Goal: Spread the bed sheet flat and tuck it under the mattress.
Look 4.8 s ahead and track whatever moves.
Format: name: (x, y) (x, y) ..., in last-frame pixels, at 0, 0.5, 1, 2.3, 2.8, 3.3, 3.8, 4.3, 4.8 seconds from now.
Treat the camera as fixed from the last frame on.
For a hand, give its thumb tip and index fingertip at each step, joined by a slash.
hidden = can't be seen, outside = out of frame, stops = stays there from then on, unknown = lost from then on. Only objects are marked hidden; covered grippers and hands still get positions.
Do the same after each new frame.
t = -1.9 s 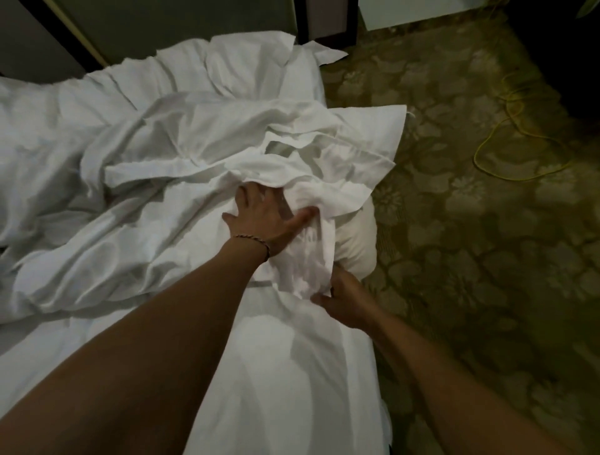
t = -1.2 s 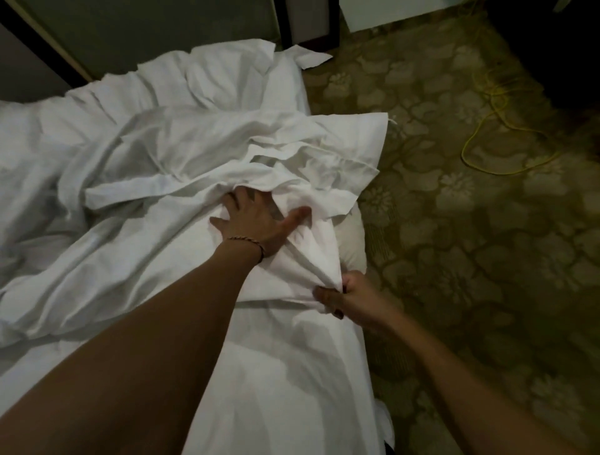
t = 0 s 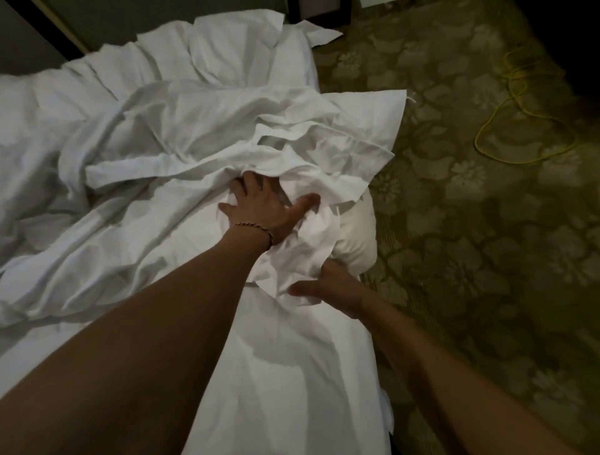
white duvet with cover: (183, 169) (184, 167) (169, 168) outside (144, 173) (149, 174) (158, 156) (208, 138) (230, 143)
left hand: (316, 196)/(266, 165) (319, 193)/(267, 163) (289, 210)/(254, 187) (174, 182)/(138, 233) (280, 225)/(237, 221) (286, 210)/(263, 191) (261, 140)/(243, 132) (272, 110)/(254, 107) (239, 20)/(213, 39)
right hand: (286, 288)/(293, 251) (293, 280)/(296, 261) (342, 253)/(353, 258) (270, 156)/(296, 145) (329, 220)/(351, 211) (313, 186)/(368, 196) (361, 217)/(376, 230) (376, 124)/(366, 145) (371, 145)/(369, 153)

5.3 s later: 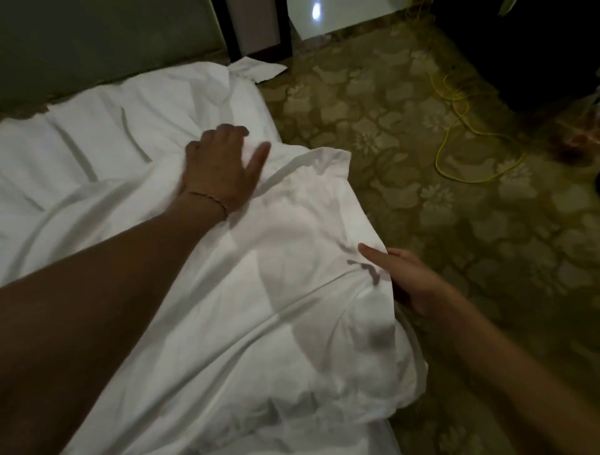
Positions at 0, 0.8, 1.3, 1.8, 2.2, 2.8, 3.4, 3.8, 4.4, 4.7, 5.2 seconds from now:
white duvet with cover: (202, 253) (237, 234) (201, 230) (192, 296) (200, 303) (225, 294) (252, 278) (198, 287) (82, 281) stops
left hand: (264, 145)/(242, 135) (277, 120)/(260, 130) (311, 185)/(296, 169) (410, 312)/(388, 303) (403, 291)/(372, 300) (437, 279)/(398, 292) (468, 243)/(435, 265) (427, 285)/(408, 261) (118, 438)/(108, 357) unknown
right hand: (357, 249)/(352, 256) (372, 222)/(360, 248) (371, 283)/(365, 284) (393, 377)/(368, 390) (402, 377)/(376, 371) (422, 361)/(397, 395) (468, 323)/(434, 353) (439, 335)/(405, 344) (252, 438)/(278, 324) outside outside

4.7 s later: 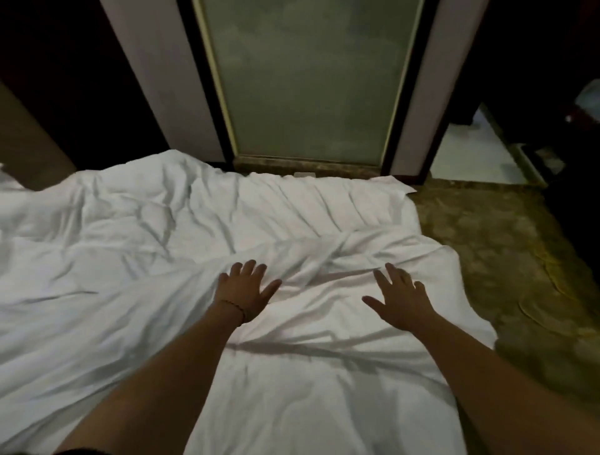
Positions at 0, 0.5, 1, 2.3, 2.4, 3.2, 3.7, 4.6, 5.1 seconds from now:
white duvet with cover: (225, 258) (225, 258) (206, 268) (204, 237) (201, 235) (178, 253) (172, 244) (170, 226) (146, 246)
left hand: (280, 281)/(264, 266) (172, 303)/(161, 299) (194, 297)/(181, 294) (188, 209)/(182, 215) (179, 216)/(173, 219) (142, 270)/(134, 266) (119, 241)/(111, 246) (136, 192)/(138, 193) (94, 211)/(94, 213)
right hand: (363, 295)/(376, 267) (229, 294)/(254, 286) (222, 290)/(234, 276) (224, 215)/(239, 222) (218, 215)/(231, 216) (166, 261)/(181, 243) (157, 237)/(178, 242) (180, 207)/(194, 210) (117, 215)/(145, 206)

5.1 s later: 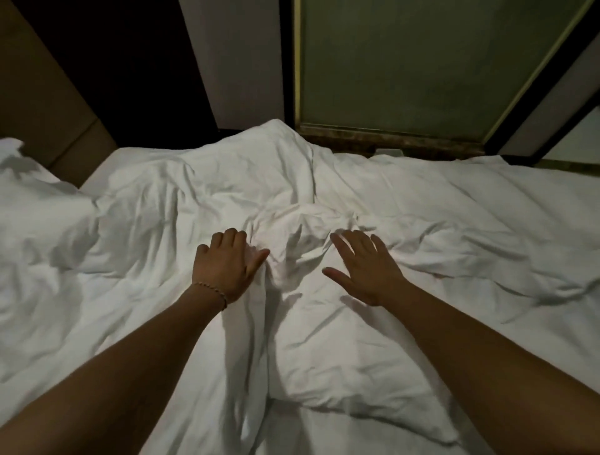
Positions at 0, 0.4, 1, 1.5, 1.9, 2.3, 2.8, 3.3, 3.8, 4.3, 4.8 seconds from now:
white duvet with cover: (300, 267) (300, 267) (300, 267) (300, 267) (166, 313) (149, 319) (118, 285) (110, 234) (101, 236) (42, 253) (53, 270)
left hand: (263, 249)/(240, 245) (177, 424)/(151, 396) outside outside outside outside outside outside (1, 201)/outside outside outside
right hand: (329, 265)/(336, 233) (268, 454)/(291, 359) outside outside outside outside outside/(17, 300) outside/(26, 180) (34, 197)/(68, 201) (7, 257)/(50, 240) (28, 333)/(29, 266)

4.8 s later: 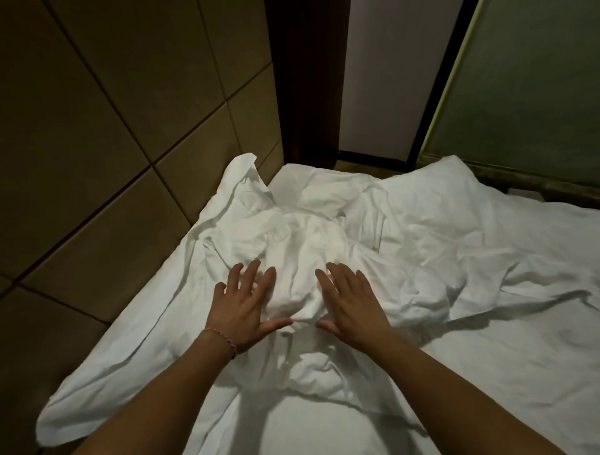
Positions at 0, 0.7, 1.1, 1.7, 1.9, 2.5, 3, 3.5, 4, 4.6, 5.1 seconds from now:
white duvet with cover: (337, 281) (322, 261) (325, 263) (314, 258) (311, 255) (297, 232) (300, 243) (323, 288) (402, 302) (440, 322) (498, 397)
left hand: (292, 317)/(269, 274) (267, 280)/(242, 229) (272, 271)/(243, 222) (262, 263)/(233, 220) (261, 259)/(235, 220) (263, 230)/(234, 203) (264, 246)/(231, 215) (289, 340)/(254, 296) (410, 412)/(380, 346) (415, 401)/(374, 380) outside
right hand: (318, 334)/(322, 275) (318, 258)/(310, 231) (283, 243)/(309, 218) (266, 251)/(292, 233) (279, 242)/(287, 231) (272, 187)/(291, 180) (273, 191)/(289, 177) (328, 317)/(341, 285) (471, 409)/(485, 370) (485, 402)/(501, 409) outside

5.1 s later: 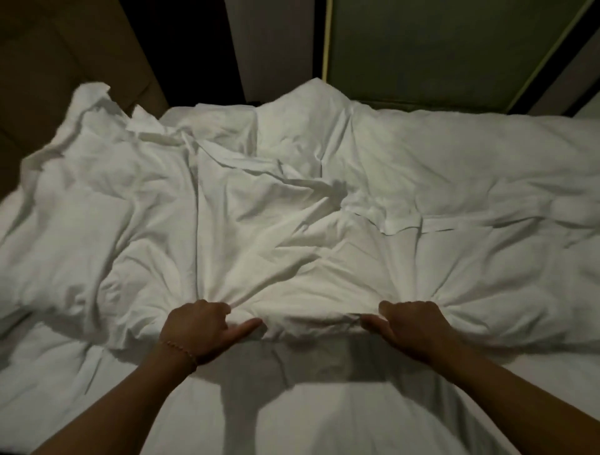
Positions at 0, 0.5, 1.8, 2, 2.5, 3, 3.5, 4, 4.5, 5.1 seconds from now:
white duvet with cover: (300, 225) (287, 252) (173, 222) (170, 225) (112, 206) (149, 213) (185, 211) (204, 199) (279, 210) (343, 198)
left hand: (253, 328)/(230, 315) (206, 382)/(183, 370) (110, 246)/(86, 249) (110, 248)/(97, 264) outside outside (118, 207)/(120, 185) (182, 203)/(186, 186) (299, 206)/(294, 185) (331, 168)/(313, 180)
right hand: (383, 328)/(377, 308) (346, 391)/(350, 346) (163, 227)/(203, 206) (169, 231)/(207, 215) (95, 162)/(123, 145) (137, 202)/(148, 185) (209, 234)/(214, 218) (228, 208)/(239, 192) (329, 224)/(346, 207) (368, 188)/(384, 197)

